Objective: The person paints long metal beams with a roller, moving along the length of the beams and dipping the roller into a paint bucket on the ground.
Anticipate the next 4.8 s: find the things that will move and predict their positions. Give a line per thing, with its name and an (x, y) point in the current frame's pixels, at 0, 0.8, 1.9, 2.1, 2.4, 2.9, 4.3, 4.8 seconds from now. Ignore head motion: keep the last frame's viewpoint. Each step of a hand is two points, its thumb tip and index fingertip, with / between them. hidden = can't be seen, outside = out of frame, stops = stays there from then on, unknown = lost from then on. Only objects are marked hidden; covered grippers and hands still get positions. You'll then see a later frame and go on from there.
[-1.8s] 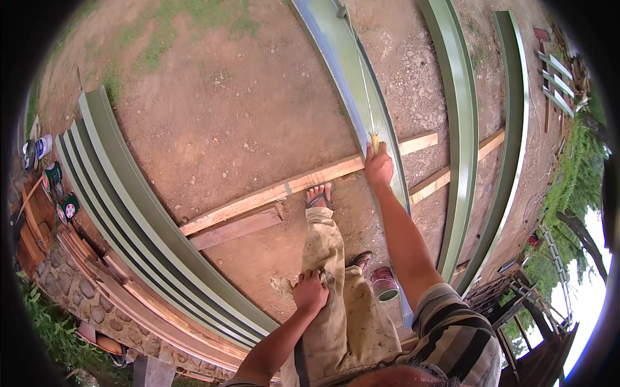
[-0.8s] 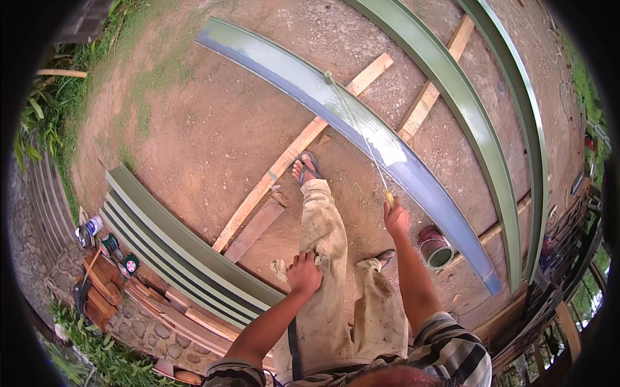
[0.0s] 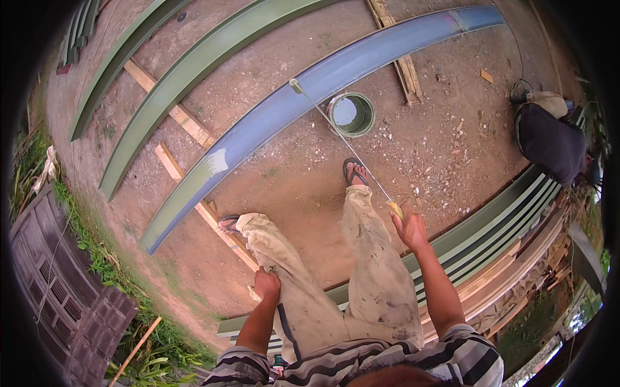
long-handled paint roller: (347, 145) (372, 178) (356, 170) (333, 148) (332, 139) (224, 164) (281, 143) (269, 147)
paint-stained rag: (260, 284) (282, 269) (285, 276) (288, 278) (297, 283) (300, 293) (267, 293) (318, 223)
left hand: (271, 272)/(266, 271) (305, 259)/(297, 256) (308, 263)/(302, 261) (310, 264)/(304, 262) (315, 266)/(309, 265) (311, 275)/(306, 273) (280, 284)/(273, 276) (324, 224)/(319, 214)
right hand: (393, 215)/(403, 212) (390, 215)/(377, 213) (398, 239)/(394, 246) (371, 205)/(374, 191) (390, 179)/(379, 157) (271, 146)/(253, 148) (338, 173)/(344, 160) (311, 161)/(317, 154)

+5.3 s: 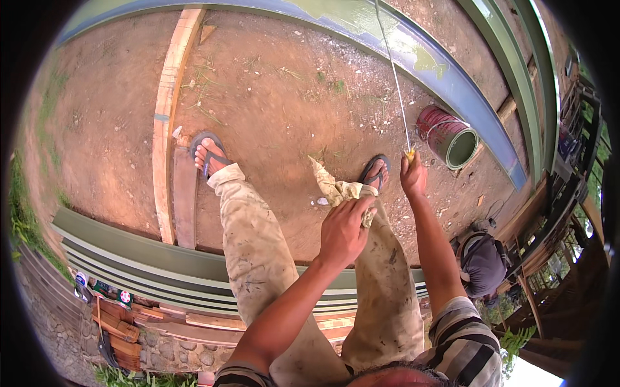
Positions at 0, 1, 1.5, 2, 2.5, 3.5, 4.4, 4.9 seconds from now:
long-handled paint roller: (394, 73) (271, 18) (288, 16) (314, 34) (250, 10) outside (90, 17) (125, 2)
paint-stained rag: (343, 192) (339, 193) (306, 166) (285, 157) (276, 155) (234, 137) (200, 119) (207, 105)
left hand: (362, 220)/(373, 199) (336, 201)/(342, 187) (320, 174)/(322, 166) (304, 169)/(303, 160) (284, 157)/(284, 150) (236, 137)/(236, 130) (201, 119)/(205, 113) (210, 105)/(216, 99)
right hand: (403, 153)/(410, 152) (309, 73)/(322, 73) (330, 102)/(341, 97) (334, 127)/(346, 123) (289, 89)/(304, 85) (237, 49)/(256, 41) (111, 23)/(129, 13) (160, 22)/(179, 10)

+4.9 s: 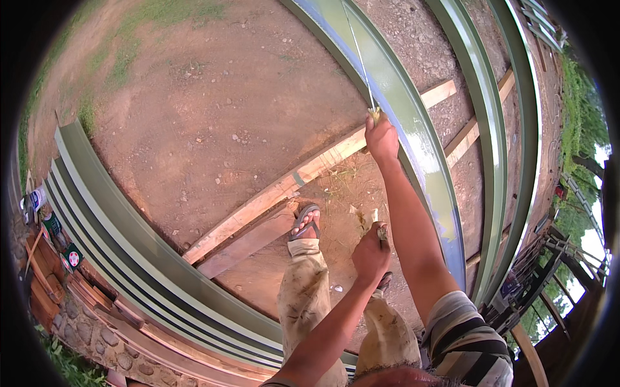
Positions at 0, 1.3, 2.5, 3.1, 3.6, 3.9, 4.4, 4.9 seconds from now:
long-handled paint roller: (357, 50) (435, 275) (459, 145) (389, 12) outside outside outside outside
paint-stained rag: (376, 226) (347, 290) (396, 283) (395, 264) (384, 264) (388, 265) (381, 264) (381, 246)
left hand: (383, 232)/(383, 227) (345, 293)/(344, 289) (390, 308)/(393, 292) (406, 285)/(403, 278) (398, 287)/(396, 276) (400, 288)/(398, 279) (396, 287)/(391, 276) (395, 267)/(389, 251)
right hand: (368, 116)/(379, 118) (418, 319)/(423, 314) (497, 203)/(483, 186) (455, 66)/(434, 49) outside (408, 29)/(399, 16) (379, 19)/(377, 13) (388, 25)/(384, 16)

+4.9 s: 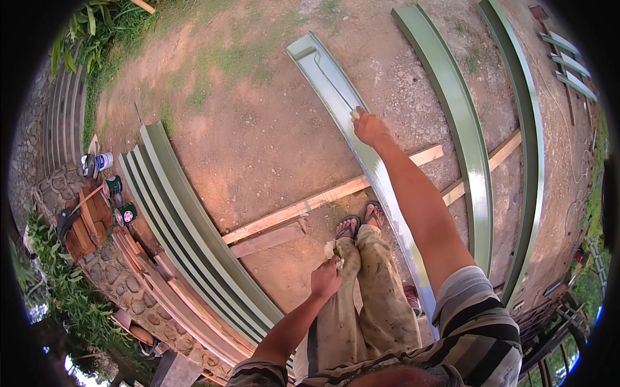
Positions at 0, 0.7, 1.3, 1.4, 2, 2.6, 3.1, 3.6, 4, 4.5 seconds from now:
long-handled paint roller: (334, 86) (334, 73) (344, 100) (347, 104) (321, 56) (378, 152) (425, 266) (406, 229) (360, 130) (345, 118)
paint-stained rag: (332, 254) (347, 216) (321, 196) (325, 197) (321, 194) (328, 204) (353, 244) (351, 253) (341, 242) (339, 239)
left hand: (338, 269)/(337, 259) (340, 237)/(344, 225) (325, 221)/(328, 209) (326, 222)/(328, 210) (323, 215)/(324, 206) (325, 224)/(329, 211) (339, 263)/(343, 253) (338, 270)/(343, 261) (329, 259)/(335, 247) (328, 256)/(332, 243)
right hand: (358, 119)/(362, 108) (351, 111)/(357, 98) (371, 172)/(374, 145) (374, 176)/(373, 147) (351, 98)/(344, 81) (396, 213)/(394, 189) (432, 311)/(433, 298) (417, 279)/(415, 264) (377, 178)/(379, 161) (369, 169)/(374, 174)

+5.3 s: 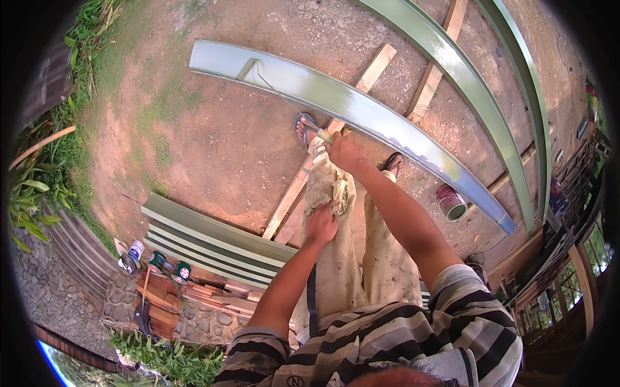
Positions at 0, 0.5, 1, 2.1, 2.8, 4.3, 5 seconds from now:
long-handled paint roller: (289, 104) (443, 190) (384, 147) (447, 185) (460, 194) (446, 243) (446, 245)
paint-stained rag: (339, 195) (352, 201) (381, 214) (381, 219) (405, 248) (391, 260) (388, 257)
left hand: (333, 217)/(332, 204) (347, 221)/(347, 212) (369, 236)/(374, 227) (375, 236)/(377, 228) (401, 260)/(400, 255) (387, 269)/(386, 264) (384, 265)/(385, 260)
right hand: (331, 146)/(343, 142) (461, 230)/(466, 228) (410, 185)/(417, 180) (464, 213)/(467, 212) (468, 216)/(469, 213) (438, 263)/(437, 263) (437, 269)/(437, 269)

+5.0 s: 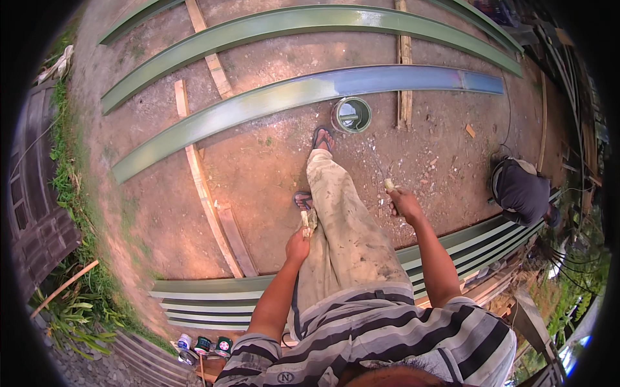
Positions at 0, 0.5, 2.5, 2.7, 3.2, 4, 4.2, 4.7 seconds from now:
long-handled paint roller: (373, 155) (380, 152) (134, 168) (121, 174) (120, 174) (129, 179) (149, 169) (256, 138)
paint-stained rag: (307, 223) (310, 214) (232, 194) (230, 196) (229, 194) (239, 199) (245, 199) (264, 205)
left hand: (307, 235)/(309, 228) (311, 228)/(312, 222) (239, 205)/(237, 199) (236, 206)/(235, 201) (235, 207)/(233, 200) (243, 217)/(241, 207) (250, 219)/(246, 210) (267, 222)/(266, 214)
right hand: (392, 193)/(397, 194) (406, 194)/(403, 201) (147, 161)/(155, 154) (132, 169)/(140, 161) (132, 170)/(141, 165) (149, 175)/(145, 173) (176, 167)/(168, 163) (311, 146)/(297, 136)

